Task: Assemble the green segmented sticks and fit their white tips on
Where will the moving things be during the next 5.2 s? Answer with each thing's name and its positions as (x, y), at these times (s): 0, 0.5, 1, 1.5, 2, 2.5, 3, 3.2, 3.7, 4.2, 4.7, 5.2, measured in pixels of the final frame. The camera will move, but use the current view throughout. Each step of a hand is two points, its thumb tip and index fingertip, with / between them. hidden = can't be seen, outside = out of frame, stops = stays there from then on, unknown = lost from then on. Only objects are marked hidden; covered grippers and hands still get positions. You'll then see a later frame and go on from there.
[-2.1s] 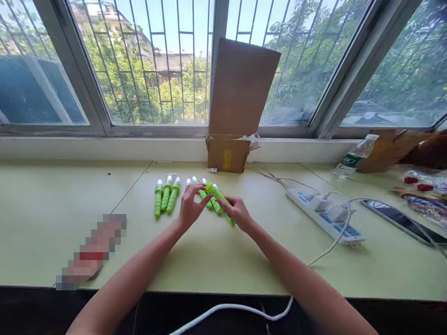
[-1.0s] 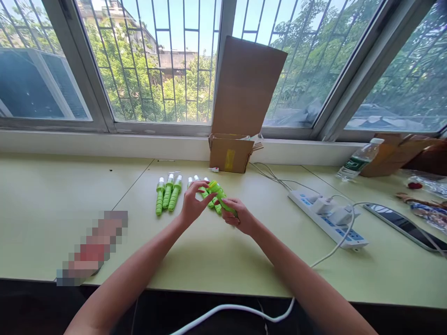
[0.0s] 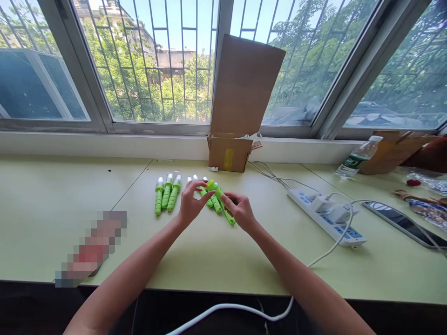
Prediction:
right hand: (222, 197)/(217, 199) (223, 195)/(221, 202) (224, 195)/(221, 203) (218, 201)/(216, 196) (218, 201)/(217, 199) (217, 200)/(215, 200) (217, 199)/(219, 207) (218, 198)/(221, 208) (221, 197)/(215, 205) (218, 202)/(215, 207) (218, 204)/(215, 209) (216, 203)/(217, 203)

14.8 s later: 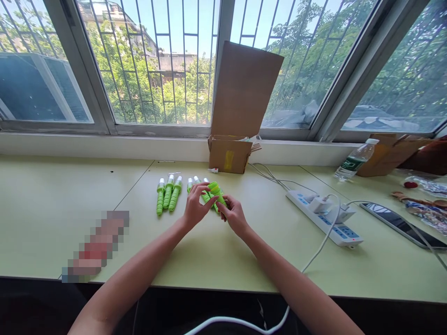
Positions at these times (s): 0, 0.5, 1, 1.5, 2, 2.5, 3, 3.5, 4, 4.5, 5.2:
right hand: (216, 202)/(217, 203) (219, 199)/(220, 206) (220, 200)/(219, 205) (215, 205)/(216, 207) (213, 205)/(219, 211) (215, 205)/(219, 210) (216, 207)/(217, 209) (216, 204)/(220, 209) (214, 204)/(221, 212) (215, 204)/(219, 211) (218, 203)/(217, 209)

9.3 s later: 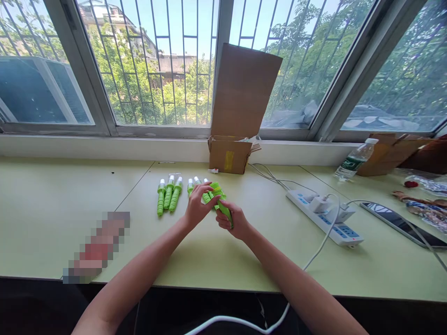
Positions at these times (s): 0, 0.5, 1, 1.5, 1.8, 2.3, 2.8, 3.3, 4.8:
right hand: (220, 201)/(223, 211) (218, 203)/(214, 207) (219, 201)/(215, 208) (222, 199)/(217, 206) (231, 193)/(227, 203) (220, 201)/(218, 204) (220, 201)/(219, 208) (219, 200)/(219, 208) (224, 196)/(220, 210)

